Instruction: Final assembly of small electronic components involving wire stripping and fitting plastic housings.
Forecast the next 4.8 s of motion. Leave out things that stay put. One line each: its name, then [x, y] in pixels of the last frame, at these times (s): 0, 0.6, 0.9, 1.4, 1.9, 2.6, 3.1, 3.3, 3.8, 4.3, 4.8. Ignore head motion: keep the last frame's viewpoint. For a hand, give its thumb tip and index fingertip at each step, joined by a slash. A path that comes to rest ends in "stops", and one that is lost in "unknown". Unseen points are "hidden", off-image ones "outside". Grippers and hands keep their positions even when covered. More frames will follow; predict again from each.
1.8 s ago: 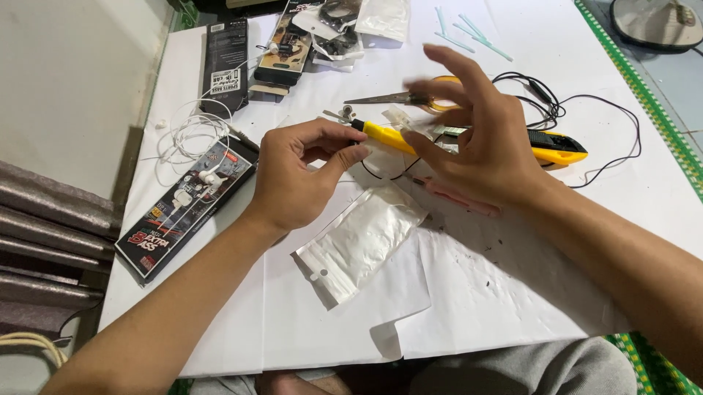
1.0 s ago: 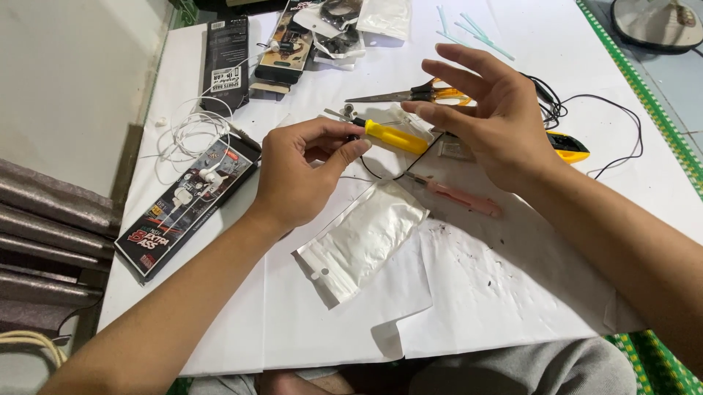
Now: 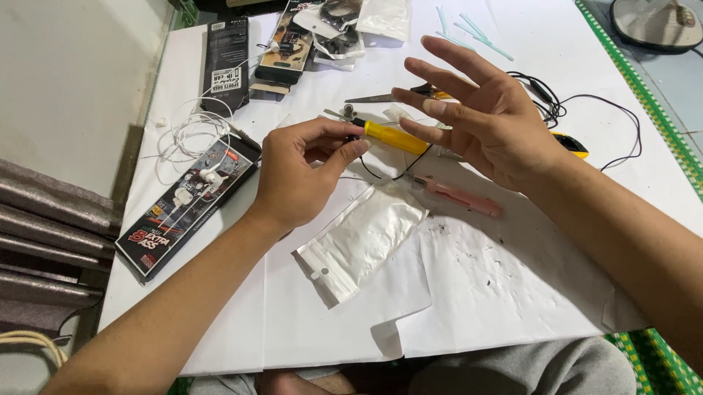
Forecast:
black wired earbud: [354, 139] [356, 143] [359, 144] [358, 146] [359, 139] [365, 140] [367, 147] [368, 146] [373, 160] [370, 157] [364, 143]
left hand: [368, 144]/[366, 131] [370, 151]/[367, 138] [370, 150]/[368, 138] [371, 150]/[368, 144] [368, 147]/[363, 136] [379, 155]/[371, 125] [379, 153]/[377, 128] [376, 157]/[375, 125] [377, 168]/[385, 143] [373, 158]/[379, 147] [365, 142]/[370, 134]
right hand: [431, 107]/[424, 43] [430, 109]/[421, 44] [430, 109]/[422, 45] [583, 40]/[424, 38] [551, 52]/[417, 49] [387, 180]/[378, 148] [399, 159]/[405, 159] [400, 168]/[401, 163] [400, 157]/[389, 159] [420, 137]/[401, 91] [392, 143]/[391, 143]

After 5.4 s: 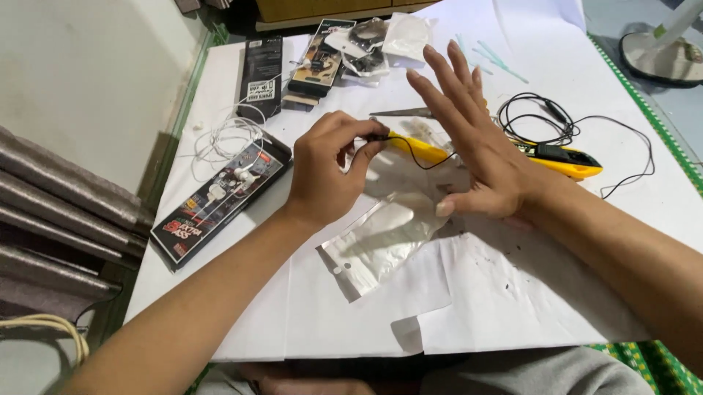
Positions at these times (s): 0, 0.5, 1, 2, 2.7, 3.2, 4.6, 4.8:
black wired earbud: [377, 137] [400, 158] [391, 153] [395, 151] [394, 150] [395, 157] [390, 162] [389, 161]
left hand: [381, 140]/[387, 130] [392, 155]/[402, 144] [392, 156]/[403, 142] [395, 154]/[402, 135] [393, 159]/[398, 131] [390, 162]/[402, 143] [405, 175]/[402, 153] [403, 169]/[404, 154]
right hand: [440, 211]/[414, 76] [397, 170]/[398, 157] [406, 156]/[398, 155] [418, 159]/[407, 159] [419, 159]/[405, 158] [414, 165]/[397, 159] [493, 158]/[496, 160] [483, 167]/[485, 165]

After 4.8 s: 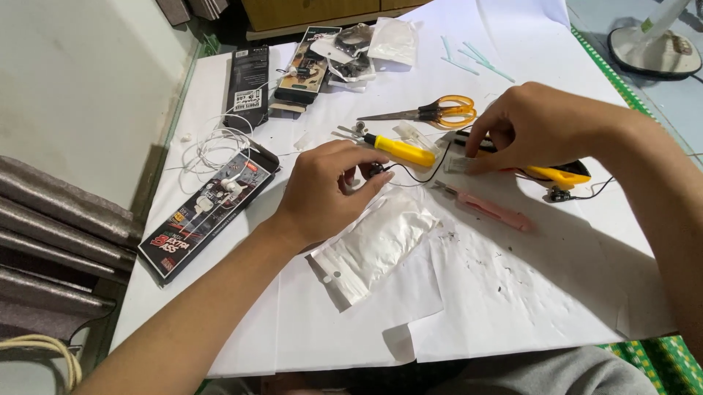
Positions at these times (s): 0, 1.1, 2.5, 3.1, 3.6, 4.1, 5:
black wired earbud: [373, 169] [369, 169] [390, 160] [390, 161] [390, 162] [389, 155] [378, 169]
left hand: [390, 177]/[389, 161] [389, 168]/[393, 160] [352, 137]/[360, 118] [364, 147]/[355, 129] [350, 138]/[352, 114] [386, 180]/[390, 146] [377, 178]/[382, 160]
right hand: [475, 170]/[478, 167] [412, 191]/[414, 168] [401, 172]/[402, 170] [403, 172]/[403, 172] [404, 172]/[401, 171] [413, 170]/[398, 162] [453, 116]/[450, 113]

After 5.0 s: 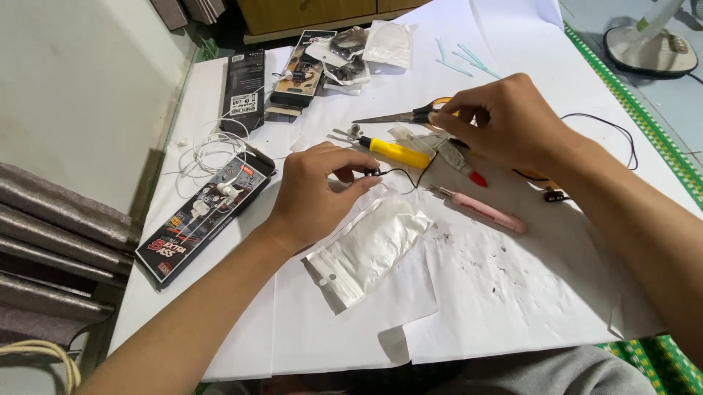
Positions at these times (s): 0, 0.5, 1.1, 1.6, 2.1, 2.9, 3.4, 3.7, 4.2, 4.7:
black wired earbud: [372, 172] [369, 171] [377, 174] [377, 174] [375, 169] [384, 185] [388, 197] [395, 213] stops
small silver glue tube: [451, 156] [451, 156] hidden hidden hidden [451, 148] [419, 161] [436, 151] [407, 165] [404, 181]
red glue cap: [478, 178] [478, 178] [478, 178] [478, 178] [478, 178] [484, 169] [449, 192] [418, 192] [374, 170] [379, 180]
left hand: [372, 181]/[376, 163] [370, 178]/[376, 159] [382, 184]/[384, 160] [384, 186]/[382, 157] [383, 180]/[378, 161] [384, 194]/[387, 184] [387, 203]/[390, 194] [404, 239]/[396, 207] [387, 178]/[384, 162] [377, 180]/[368, 192]
right hand: [447, 119]/[444, 115] [439, 141]/[433, 126] [427, 149]/[432, 139] [426, 134]/[430, 130] [425, 141]/[428, 130] [455, 160]/[470, 164] [422, 174]/[449, 180] [427, 176]/[425, 170] [406, 167]/[417, 196] [403, 190]/[416, 213]

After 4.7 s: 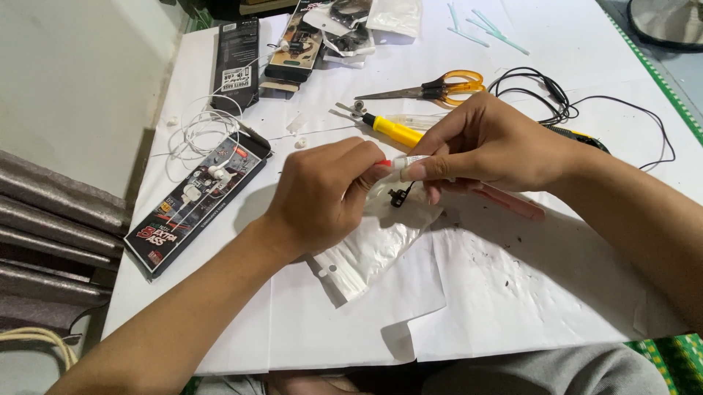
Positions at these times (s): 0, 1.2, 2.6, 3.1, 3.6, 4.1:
small silver glue tube: [411, 166] [406, 156] [400, 158] [429, 154] [456, 187] [459, 190]
red glue cap: [382, 163] hidden [368, 162] [366, 163] stops
left hand: [380, 164]/[369, 177] [379, 154]/[356, 180] [369, 143]/[357, 172] [361, 153]/[348, 168] [418, 222]/[389, 195] [406, 208]/[384, 192]
right hand: [409, 175]/[423, 200] [397, 163]/[423, 188] [407, 165]/[395, 156] [441, 162]/[431, 163] [471, 197]/[468, 210] [478, 198]/[455, 200]

